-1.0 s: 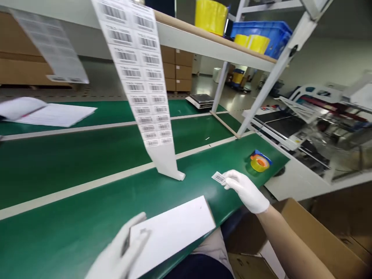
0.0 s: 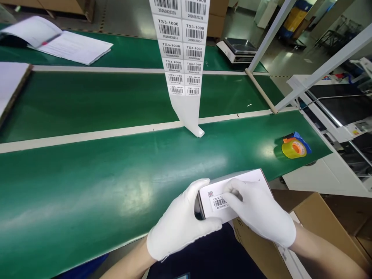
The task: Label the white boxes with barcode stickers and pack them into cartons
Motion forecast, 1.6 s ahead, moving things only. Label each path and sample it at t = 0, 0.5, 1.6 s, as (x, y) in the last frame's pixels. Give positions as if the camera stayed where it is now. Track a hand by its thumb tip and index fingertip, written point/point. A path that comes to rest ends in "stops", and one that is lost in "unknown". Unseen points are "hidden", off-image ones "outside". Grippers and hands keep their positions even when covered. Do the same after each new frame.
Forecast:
left hand: (217, 224)/(207, 182) (216, 222)/(206, 182) (210, 211)/(207, 181)
right hand: (230, 194)/(232, 203) (230, 195)/(232, 205) (212, 226)/(220, 191)

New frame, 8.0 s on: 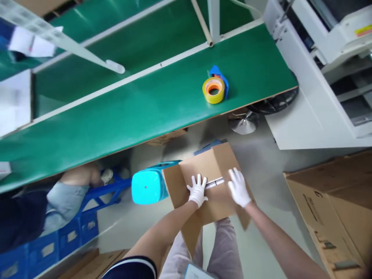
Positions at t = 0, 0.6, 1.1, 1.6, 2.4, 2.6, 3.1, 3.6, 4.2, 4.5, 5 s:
brown cardboard carton: (208, 190) (207, 186) (204, 182) (211, 179) (208, 177) (208, 177) (210, 177) (211, 178) (209, 181) (209, 179) (210, 178)
blue tape dispenser with yellow tape roll: (215, 87) (215, 87) (215, 87) (215, 87) (215, 87) (215, 87) (215, 87) (215, 87) (213, 86) (216, 92) (211, 161)
left hand: (206, 200)/(206, 178) (176, 146)/(176, 145) (188, 154)/(188, 155) (210, 174)/(207, 166) (209, 192)/(216, 181) (210, 192)/(215, 181) (209, 183)/(214, 174) (198, 152)/(198, 151) (221, 191)/(218, 173) (224, 208)/(227, 192) (221, 217)/(228, 205)
right hand: (232, 181)/(232, 172) (218, 181)/(219, 173) (218, 182)/(220, 174) (219, 180)/(220, 173) (219, 134)/(220, 136) (225, 136)/(224, 137) (211, 187)/(211, 192) (209, 186)/(209, 189) (218, 94)/(226, 89) (219, 101)/(222, 96) (213, 165)/(216, 156)

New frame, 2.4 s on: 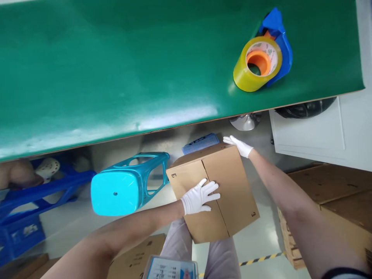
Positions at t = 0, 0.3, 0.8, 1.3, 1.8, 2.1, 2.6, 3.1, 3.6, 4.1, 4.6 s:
blue tape dispenser with yellow tape roll: (262, 56) (262, 56) (262, 56) (262, 56) (261, 61) (260, 74) (227, 180) (212, 182) (211, 185) (212, 187) (208, 176)
left hand: (213, 211)/(220, 196) (212, 210)/(220, 195) (212, 200)/(219, 187) (202, 158)/(199, 154) (223, 206)/(221, 183) (225, 226)/(230, 206) (222, 236)/(230, 221) unknown
right hand: (229, 135)/(228, 136) (237, 139)/(233, 138) (212, 200)/(211, 206) (209, 200)/(208, 202) (270, 79)/(280, 72) (262, 91)/(263, 83) (231, 186)/(230, 170) (206, 190)/(212, 180) (207, 193)/(211, 185) (210, 197)/(213, 182) (207, 187)/(210, 172)

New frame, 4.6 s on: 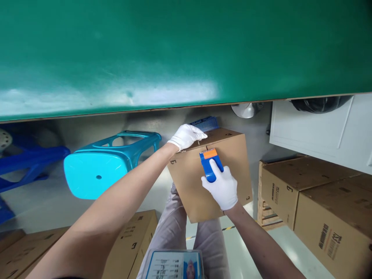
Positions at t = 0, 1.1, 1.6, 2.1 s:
brown cardboard carton: (210, 174) hidden (213, 176) (209, 165)
blue tape dispenser with yellow tape roll: (212, 165) (211, 163) (211, 167) (232, 248)
right hand: (209, 176)/(213, 161) (207, 172)/(211, 159) (209, 184)/(213, 168) (229, 256)/(231, 243)

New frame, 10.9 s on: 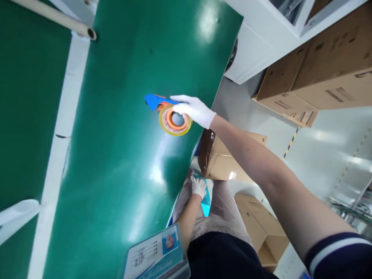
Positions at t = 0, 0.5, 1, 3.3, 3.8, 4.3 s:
brown cardboard carton: (231, 157) (233, 156) (231, 149) hidden (229, 154) (238, 156)
right hand: (170, 104)/(168, 96) (220, 137)/(219, 124) (213, 189)/(204, 183) unknown

